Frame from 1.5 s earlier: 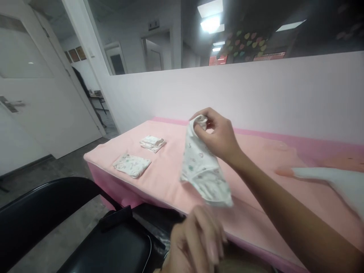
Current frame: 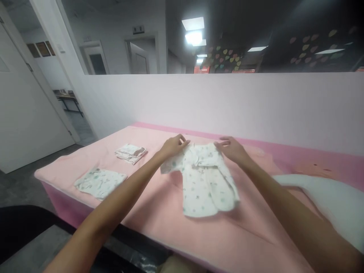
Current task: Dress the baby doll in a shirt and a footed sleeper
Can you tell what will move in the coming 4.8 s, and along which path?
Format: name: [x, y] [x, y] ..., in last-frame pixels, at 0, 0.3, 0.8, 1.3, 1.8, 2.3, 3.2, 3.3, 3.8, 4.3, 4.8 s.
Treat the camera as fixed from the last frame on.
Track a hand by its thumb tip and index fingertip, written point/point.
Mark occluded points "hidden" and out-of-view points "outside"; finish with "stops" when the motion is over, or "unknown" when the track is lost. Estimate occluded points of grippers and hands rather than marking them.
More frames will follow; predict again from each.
white patterned baby shirt: [205, 178] [197, 181] [197, 181] [205, 174] [201, 171] [200, 173] [201, 169] stops
left hand: [190, 143]/[184, 146] [175, 159]/[172, 158] [172, 159]/[167, 162] [173, 155]/[171, 154] [177, 150]/[175, 147] [193, 153]/[190, 151] [180, 155]/[179, 152] [186, 165]/[185, 160] [191, 187]/[194, 174] [187, 181]/[186, 179] [191, 175]/[188, 178]
right hand: [215, 144]/[220, 141] [197, 166]/[197, 159] [193, 159]/[194, 160] [246, 157]/[249, 155] [234, 164]/[240, 158] [214, 155]/[216, 156] [225, 165]/[227, 159] [218, 172]/[218, 166] [206, 188]/[204, 175] [210, 184]/[205, 180] [211, 183]/[208, 185]

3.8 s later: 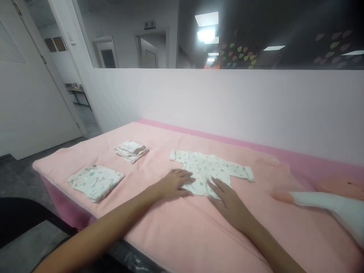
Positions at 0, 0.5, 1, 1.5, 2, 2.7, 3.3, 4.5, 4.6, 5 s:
white patterned baby shirt: [206, 172] [207, 171] [207, 173] [213, 177] [216, 180] [218, 179] [215, 179] [213, 175] [213, 176] [208, 176]
left hand: [194, 196]/[197, 180] [190, 187]/[188, 185] [195, 182]/[191, 184] [214, 166]/[216, 161] [229, 162]/[226, 156] [232, 158]/[230, 159] [230, 159]/[229, 158] [206, 164]/[201, 164] [202, 158]/[197, 160] [182, 151]/[181, 150]
right hand: [211, 198]/[209, 182] [216, 194]/[210, 188] [217, 193]/[213, 194] [232, 187]/[236, 191] [249, 183]/[247, 187] [253, 186]/[255, 186] [233, 194]/[226, 179] [197, 179]/[201, 183] [190, 173]/[194, 177] [170, 165]/[174, 170]

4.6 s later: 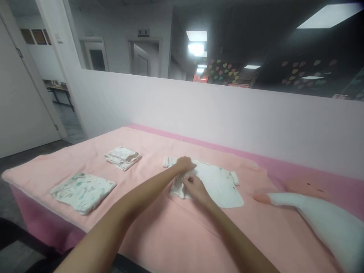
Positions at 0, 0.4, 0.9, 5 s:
white patterned baby shirt: [205, 182] [201, 181] [203, 181] [195, 186]
baby doll with white cloth body: [330, 224] [330, 224] [330, 224] [257, 183]
left hand: [195, 165]/[190, 166] [176, 158]/[174, 156] [179, 167]/[179, 161] [232, 167]/[228, 160]
right hand: [184, 180]/[188, 183] [166, 172]/[169, 177] [172, 206]/[169, 188] unknown

